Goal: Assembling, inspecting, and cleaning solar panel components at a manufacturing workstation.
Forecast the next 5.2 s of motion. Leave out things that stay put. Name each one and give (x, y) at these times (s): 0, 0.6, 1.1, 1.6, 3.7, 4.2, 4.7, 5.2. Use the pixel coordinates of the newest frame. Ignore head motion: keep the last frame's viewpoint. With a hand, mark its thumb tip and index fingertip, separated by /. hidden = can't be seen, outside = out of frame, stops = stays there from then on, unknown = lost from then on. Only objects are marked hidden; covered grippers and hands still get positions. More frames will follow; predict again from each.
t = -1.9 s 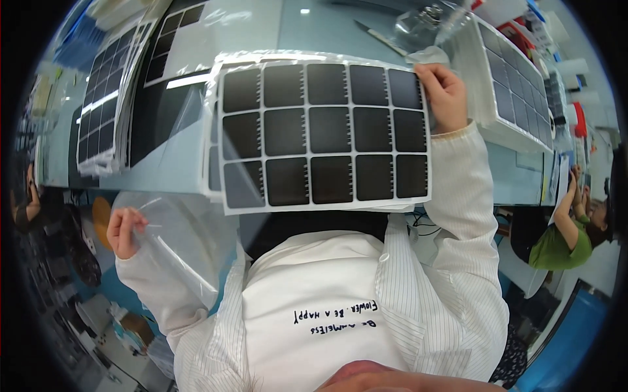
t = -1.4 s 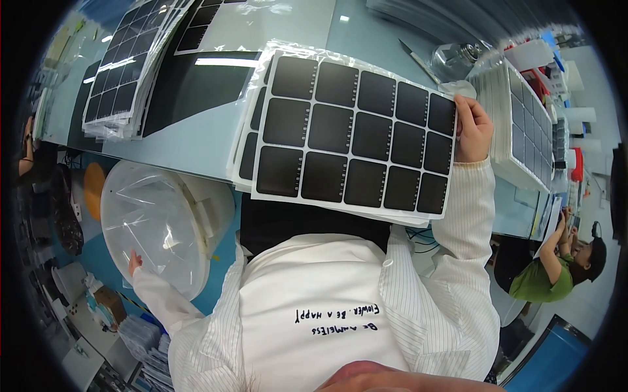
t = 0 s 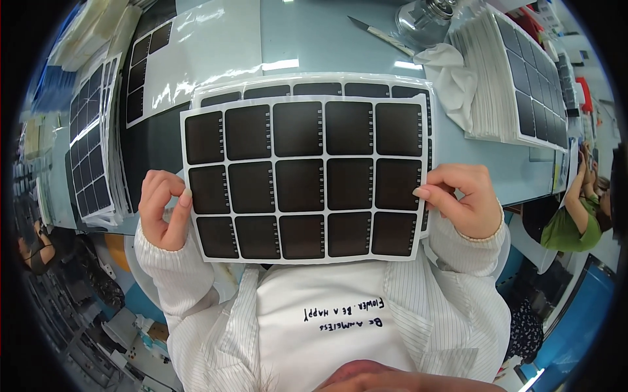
white sheet of dark square panels: (300, 183) (308, 194) (321, 195) (332, 203) (345, 159) (344, 159) (325, 136) (323, 137)
left hand: (186, 195)/(180, 199) (176, 214)/(174, 224) (176, 216)/(175, 226) (183, 216)/(181, 226) (186, 163)/(189, 180) (188, 163)/(191, 178) (163, 200)/(154, 208) (146, 199)/(145, 204)
right hand: (424, 189)/(429, 193) (442, 198)/(447, 211) (461, 204)/(464, 215) (481, 207)/(478, 217) (495, 139)/(491, 158) (501, 144)/(499, 163) (484, 165)/(486, 173) (494, 170)/(491, 175)

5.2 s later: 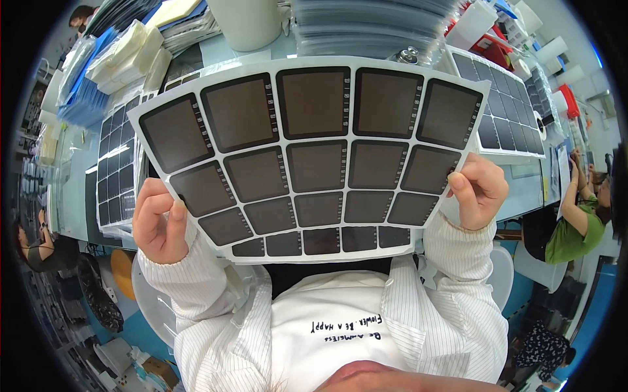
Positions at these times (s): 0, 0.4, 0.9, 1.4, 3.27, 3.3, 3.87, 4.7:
white sheet of dark square panels: (317, 165) (335, 119) (352, 109) (399, 115) (493, 103) (493, 103) (498, 104) (498, 104)
white sheet of dark square panels: (322, 240) (322, 240) (322, 240) (322, 240) (322, 240) (322, 240) (322, 240) (325, 191)
clear plastic film: hidden hidden hidden hidden (345, 197) (345, 197) (345, 197) (331, 180)
left hand: (182, 202)/(179, 208) (165, 175)/(165, 180) (171, 161)/(166, 169) (248, 148)/(233, 152) (397, 159)/(409, 130) (396, 159)/(407, 127) (389, 133)/(401, 115) (342, 187)/(348, 181)
right hand: (453, 177)/(456, 184) (489, 146)/(485, 154) (507, 147)/(500, 148) (520, 146)/(512, 144) (551, 126)/(550, 123) (548, 130)/(548, 125) (414, 153)/(419, 122) (395, 114)/(391, 119)

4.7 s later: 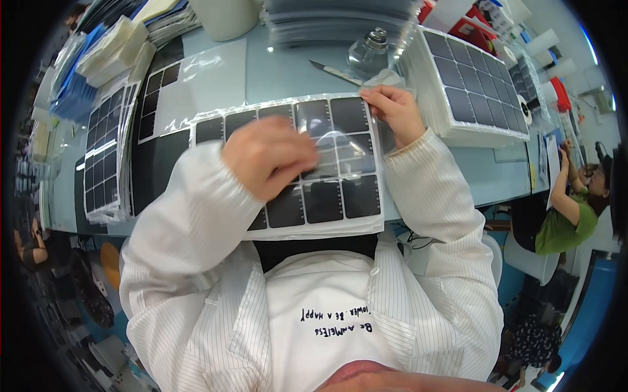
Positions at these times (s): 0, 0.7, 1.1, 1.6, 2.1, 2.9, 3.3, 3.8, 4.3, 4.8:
white sheet of dark square panels: (286, 167) (295, 177) (300, 176) (301, 182) (277, 204) (290, 219) (299, 224) (307, 226) (303, 213) (286, 208)
clear plastic film: (294, 157) (179, 270) (176, 300) (174, 281) hidden hidden hidden hidden hidden hidden
dark square panel piece: hidden (217, 236) (217, 235) (212, 235) (206, 246) (210, 268) (216, 271) (217, 272) (210, 266) (200, 261)
left hand: (303, 162)/(309, 156) (132, 292)/(138, 296) (160, 331)/(165, 330) (142, 232)/(143, 233) (180, 201)/(176, 206) (180, 214)/(176, 224) (187, 218)/(181, 226) (189, 216)/(183, 226) (182, 207)/(180, 221) (174, 200)/(174, 216)
right hand: (363, 93)/(359, 98) (368, 100)/(365, 105) (370, 100)/(369, 106) (384, 130)/(383, 136) (372, 184)/(376, 188) (399, 196)/(410, 202) (407, 201)/(418, 207) (417, 198)/(427, 204) (416, 175)/(421, 187) (401, 170)/(407, 184)

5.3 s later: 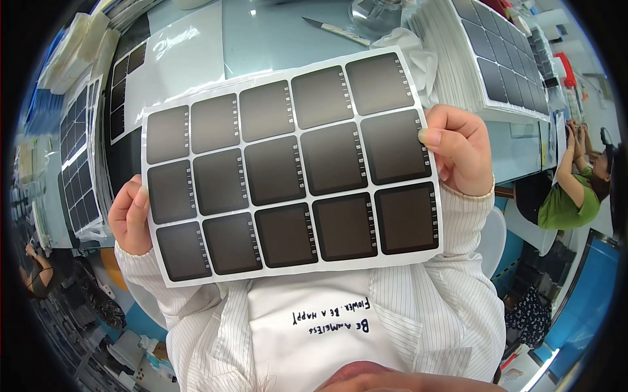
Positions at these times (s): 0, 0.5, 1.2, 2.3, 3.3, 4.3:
white sheet of dark square panels: (277, 171) (271, 170) (278, 169) (294, 164) (297, 162) (315, 155)
dark square panel piece: (184, 252) (181, 252) (184, 251) (201, 246) (213, 246) (221, 235)
left hand: (141, 192)/(147, 210) (136, 195)/(141, 214) (138, 193)/(144, 210) (160, 183)/(164, 202) (166, 187)/(169, 202) (219, 262)/(208, 222)
right hand: (428, 132)/(437, 151) (426, 143)/(431, 157) (429, 134)/(433, 149) (446, 113)/(452, 130) (456, 117)/(459, 131) (421, 125)/(430, 133)

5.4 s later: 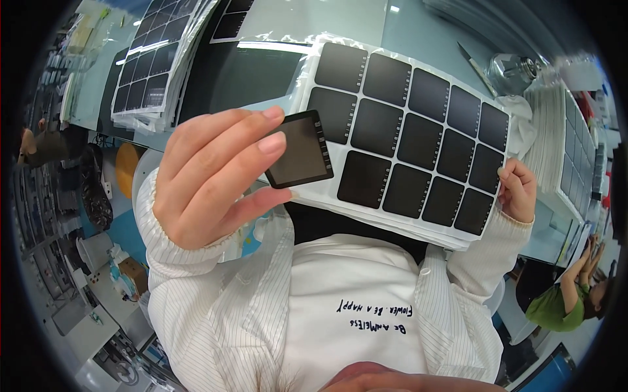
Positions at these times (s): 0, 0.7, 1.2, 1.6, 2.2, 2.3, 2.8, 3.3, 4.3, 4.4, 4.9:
white sheet of dark square panels: (416, 140) (418, 140) (422, 140) (420, 138) (413, 140) (408, 141) (392, 139) (389, 137) (409, 145) stops
dark square panel piece: (298, 150) (311, 181) (293, 219) (188, 163) hidden hidden hidden hidden hidden hidden hidden
left hand: (284, 186)/(279, 132) (292, 237)/(283, 124) (269, 258)/(247, 204) (193, 168)/(186, 156) (229, 137)/(226, 126) (245, 131)/(244, 121) (249, 146)/(245, 157) (268, 111)/(251, 127) (260, 116)/(245, 133) (264, 117)/(248, 132) (283, 66)/(278, 68)
right hand: (503, 168)/(505, 180) (503, 167)/(505, 179) (503, 167)/(504, 178) (504, 166)/(505, 178) (500, 167)/(501, 178) (499, 169)/(500, 181) (490, 175)/(487, 179) (483, 181)/(482, 188) (516, 188)/(514, 200) (516, 191)/(514, 204) (519, 187)/(524, 187)

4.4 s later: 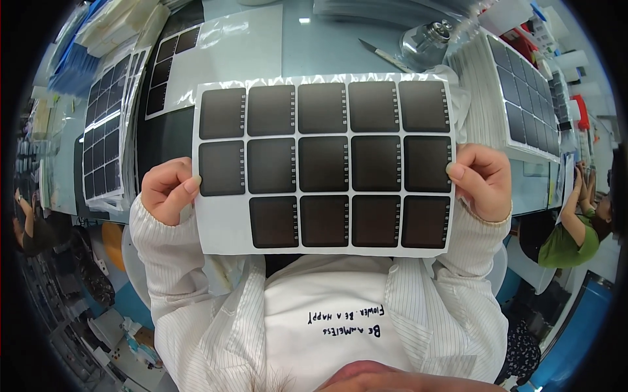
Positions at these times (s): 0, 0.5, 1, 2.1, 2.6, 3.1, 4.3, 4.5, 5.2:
dark square panel piece: (187, 39) (187, 39) (187, 39) (191, 34) (195, 9) (236, 224) (242, 217) stops
left hand: (195, 182)/(188, 197) (201, 130)/(199, 132) (227, 96)/(240, 76) (228, 96)/(241, 74) (225, 96)/(236, 71) (234, 108)/(245, 80) (231, 104)/(247, 86) unknown
right hand: (453, 167)/(457, 179) (453, 162)/(462, 159) (229, 42)/(235, 18) (208, 34)/(219, 28) outside (271, 238)/(267, 225) (268, 240)/(269, 225) (267, 240)/(270, 225) (296, 254)/(293, 233)

